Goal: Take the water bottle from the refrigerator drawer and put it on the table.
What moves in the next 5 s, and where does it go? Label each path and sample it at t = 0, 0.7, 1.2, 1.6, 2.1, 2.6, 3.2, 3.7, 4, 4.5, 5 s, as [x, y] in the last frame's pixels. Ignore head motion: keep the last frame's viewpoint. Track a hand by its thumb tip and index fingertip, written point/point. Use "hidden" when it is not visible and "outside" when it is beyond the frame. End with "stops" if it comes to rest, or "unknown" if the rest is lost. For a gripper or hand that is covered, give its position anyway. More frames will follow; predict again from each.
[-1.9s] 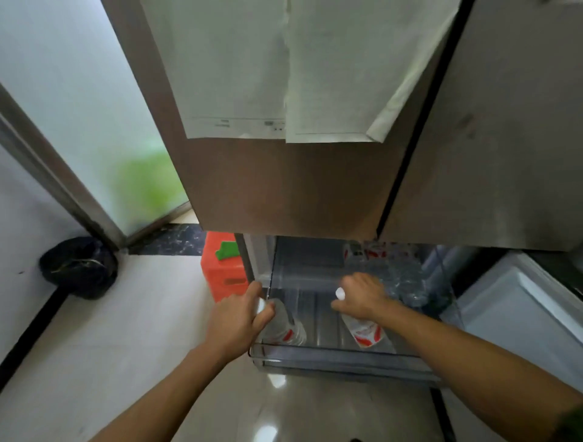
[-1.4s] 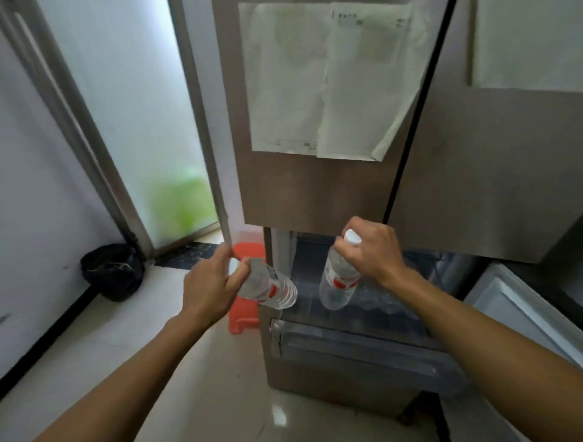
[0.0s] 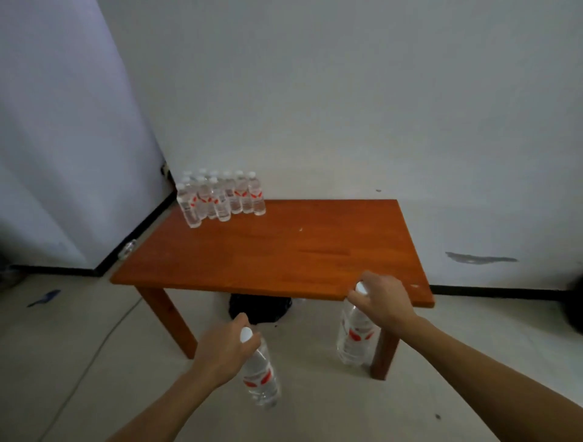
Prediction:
clear water bottle with red label: [259, 369] [197, 248] [178, 199] [192, 187] [190, 185] [171, 176] [180, 183] hidden hidden hidden hidden
clear water bottle with red label: [356, 328] [259, 236] [237, 212] [232, 197] [226, 195] [224, 195] [224, 195] hidden hidden hidden hidden
left hand: [259, 331]/[246, 338] [198, 232]/[190, 236] [187, 193]/[184, 192] [199, 183]/[200, 180] [198, 183]/[201, 179] [195, 173]/[199, 172] [233, 241]/[243, 238] [280, 390]/[302, 387] outside outside unknown
right hand: [348, 288]/[363, 295] [251, 211]/[256, 210] [232, 191]/[238, 191] [226, 181]/[232, 181] [219, 179]/[224, 180] [224, 191]/[232, 189] [247, 273]/[258, 279] outside outside unknown

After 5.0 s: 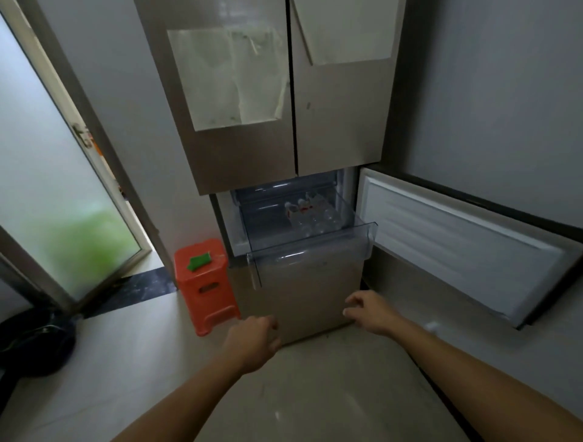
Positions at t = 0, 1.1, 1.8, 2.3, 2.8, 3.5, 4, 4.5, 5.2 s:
clear water bottle with red label: hidden [327, 209] [311, 205] [287, 215] [270, 222] [268, 226] [270, 227] [252, 200] hidden
clear water bottle with red label: hidden [304, 179] [304, 179] [304, 179] [292, 198] [302, 219] [316, 202] [291, 173] outside
left hand: [281, 337]/[278, 325] [280, 234]/[275, 239] [274, 203]/[274, 212] [262, 209]/[262, 215] [254, 223]/[249, 229] [256, 223]/[248, 230] [263, 220]/[256, 223] [221, 192]/[214, 203] unknown
right hand: [341, 313]/[345, 306] [311, 209]/[324, 206] [324, 211]/[320, 214] [298, 225]/[295, 222] [291, 232]/[294, 223] [282, 241]/[283, 237] [305, 216]/[310, 213] [270, 168]/[278, 168] outside

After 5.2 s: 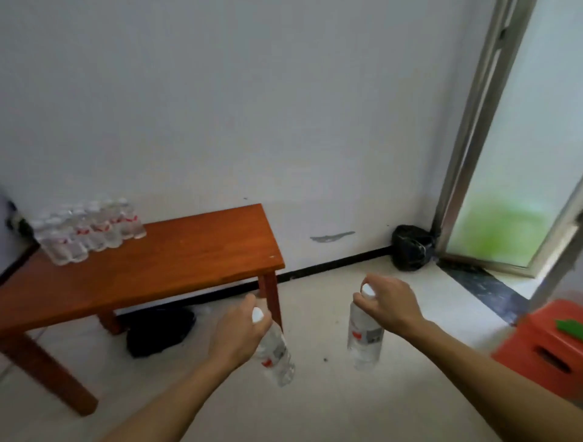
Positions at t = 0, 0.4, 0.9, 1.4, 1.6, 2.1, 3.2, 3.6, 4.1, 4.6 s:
clear water bottle with red label: [272, 348] [109, 343] [44, 295] outside outside [16, 232] [7, 227] hidden hidden hidden
clear water bottle with red label: [365, 330] [193, 309] [109, 253] [54, 244] [39, 231] [49, 216] [37, 215] hidden hidden hidden
left hand: [271, 308]/[260, 312] [115, 311]/[101, 320] [44, 280]/[34, 285] [2, 256]/outside outside [28, 226]/[29, 222] [54, 223]/[55, 223] [95, 263]/[102, 261] [156, 336]/[169, 333] [322, 359]/[330, 355]
right hand: [352, 291]/[364, 291] [201, 283]/[212, 280] [116, 246]/[128, 243] [70, 239]/[80, 235] [61, 228]/[71, 225] [60, 221]/[71, 219] [84, 235]/[96, 232] [108, 284]/[121, 284] [146, 410]/[162, 413] outside

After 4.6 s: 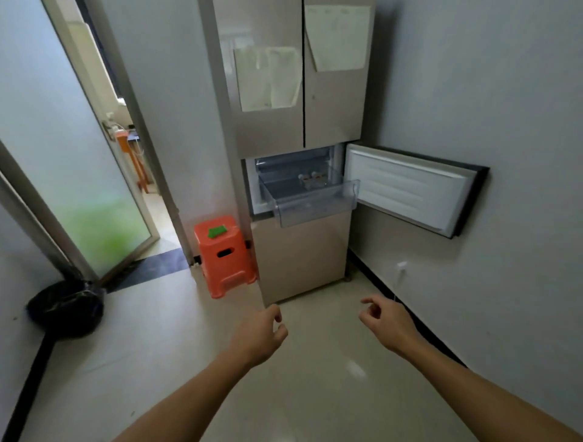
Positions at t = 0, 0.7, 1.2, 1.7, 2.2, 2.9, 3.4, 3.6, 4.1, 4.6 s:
clear water bottle with red label: [308, 183] [308, 183] [308, 183] [308, 183] [308, 186] [299, 183] [299, 183] [300, 181] [293, 174] [267, 181]
clear water bottle with red label: [321, 180] [321, 180] [321, 180] [321, 180] [321, 180] [326, 181] [324, 189] [321, 194] [323, 177] [288, 156]
left hand: [288, 321]/[281, 317] [316, 212]/[312, 213] [302, 180]/[300, 181] [295, 189]/[292, 193] [289, 186]/[286, 192] [283, 176]/[283, 180] [289, 173]/[283, 180] [291, 173]/[285, 181] [283, 166]/[279, 169] [251, 169]/[246, 176]
right hand: [361, 315]/[360, 306] [355, 204]/[356, 201] [328, 175]/[329, 173] [313, 183]/[318, 184] [311, 188]/[308, 188] [315, 182]/[319, 176] [329, 193]/[322, 191] [319, 197]/[313, 194] [307, 177]/[308, 176] [268, 152]/[276, 149]

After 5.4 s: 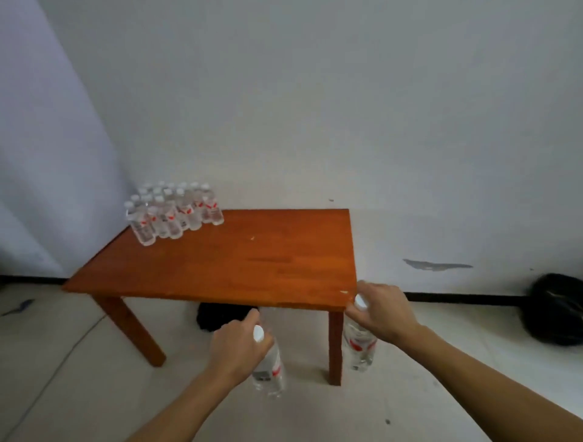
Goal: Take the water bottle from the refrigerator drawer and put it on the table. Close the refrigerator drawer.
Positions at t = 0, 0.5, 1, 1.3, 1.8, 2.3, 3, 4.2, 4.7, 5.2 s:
clear water bottle with red label: [267, 364] [179, 308] [142, 247] [154, 227] [164, 202] [164, 203] [148, 202] hidden hidden hidden
clear water bottle with red label: [361, 335] [236, 266] [186, 224] [190, 207] [184, 188] [169, 186] [166, 184] hidden hidden hidden
left hand: [271, 330]/[258, 330] [181, 280]/[172, 284] [150, 230]/[143, 229] [160, 216]/[154, 215] [171, 193]/[171, 191] [170, 197]/[176, 192] [169, 196]/[173, 196] outside outside unknown
right hand: [341, 299]/[359, 302] [233, 252]/[243, 249] [199, 218]/[206, 216] [201, 205]/[208, 204] [195, 191]/[202, 191] [182, 191]/[189, 192] [199, 203]/[210, 205] outside unknown

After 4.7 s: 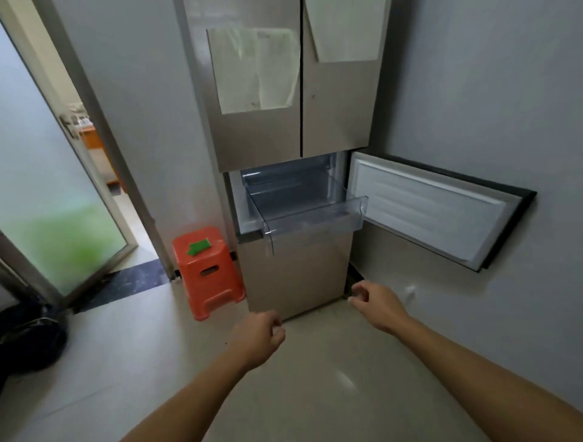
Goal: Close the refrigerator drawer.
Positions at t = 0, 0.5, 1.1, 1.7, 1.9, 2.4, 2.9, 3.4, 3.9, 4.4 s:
clear plastic refrigerator drawer: [303, 211] [303, 211] [304, 203] [293, 193] [287, 193] [287, 188] [287, 188] [287, 188] [287, 188] hidden
refrigerator compartment door with white lining: [435, 208] [435, 208] [435, 208] [435, 208] [435, 208] [435, 208] [436, 211] [401, 231] [321, 197] [306, 192]
left hand: [285, 326]/[281, 327] [280, 239]/[278, 247] [285, 219]/[293, 229] [268, 195]/[269, 202] [264, 199]/[264, 201] [287, 200]/[285, 203] [350, 209]/[347, 212] [360, 218]/[356, 223] [288, 201]/[285, 201] [242, 161]/[221, 170]
right hand: [347, 299]/[352, 289] [326, 226]/[327, 230] [347, 201]/[339, 205] [322, 180]/[316, 187] [317, 178]/[311, 185] [330, 175]/[329, 178] [419, 163]/[427, 167] [406, 177]/[409, 191] [323, 186]/[323, 191] [289, 183]/[289, 174]

